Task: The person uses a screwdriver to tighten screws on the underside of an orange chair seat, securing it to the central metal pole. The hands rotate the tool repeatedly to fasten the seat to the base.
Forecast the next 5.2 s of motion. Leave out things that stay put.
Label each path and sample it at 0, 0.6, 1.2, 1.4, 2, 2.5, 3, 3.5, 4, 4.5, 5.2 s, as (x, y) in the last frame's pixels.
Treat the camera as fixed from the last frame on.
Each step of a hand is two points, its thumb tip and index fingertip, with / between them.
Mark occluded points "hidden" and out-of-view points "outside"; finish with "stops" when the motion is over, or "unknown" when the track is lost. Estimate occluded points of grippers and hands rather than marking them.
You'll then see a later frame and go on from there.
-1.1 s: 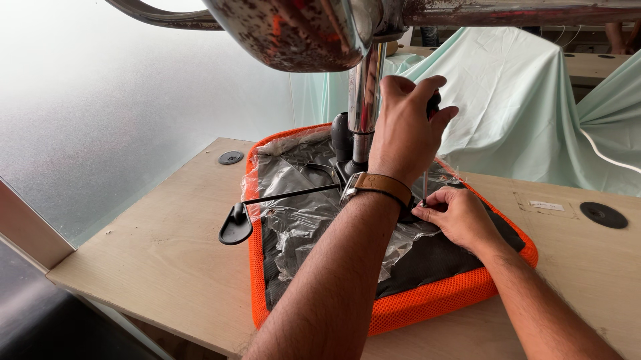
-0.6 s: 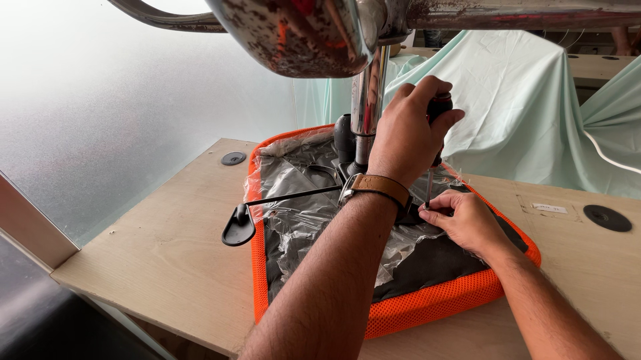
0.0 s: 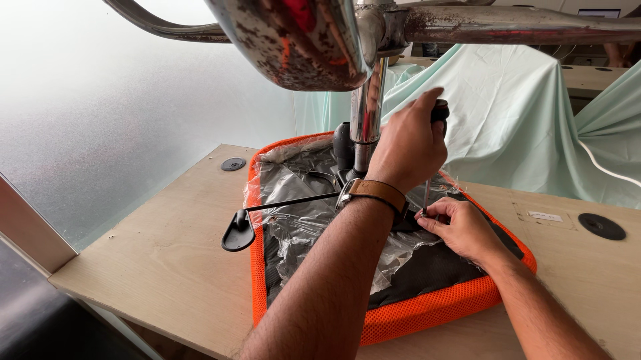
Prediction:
left hand: (441, 121)/(448, 89) (464, 122)/(451, 99) (438, 112)/(436, 83) (445, 124)/(433, 96) (456, 122)/(447, 101) (447, 112)/(451, 92) (440, 116)/(443, 93) (447, 118)/(453, 95) (444, 122)/(434, 100) (454, 124)/(441, 96) (452, 115)/(458, 91)

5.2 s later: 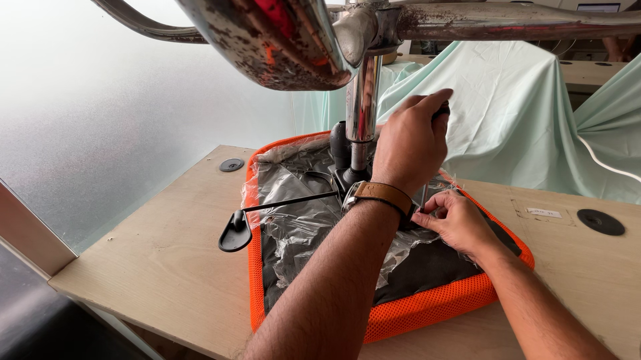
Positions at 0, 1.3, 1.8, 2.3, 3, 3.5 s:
black-handled screwdriver: (434, 144) (411, 144) (432, 142) stops
left hand: (446, 113)/(452, 90) (432, 127)/(421, 119) (444, 128)/(436, 97) (447, 121)/(440, 96) (440, 115)/(442, 92) (447, 113)/(451, 88)

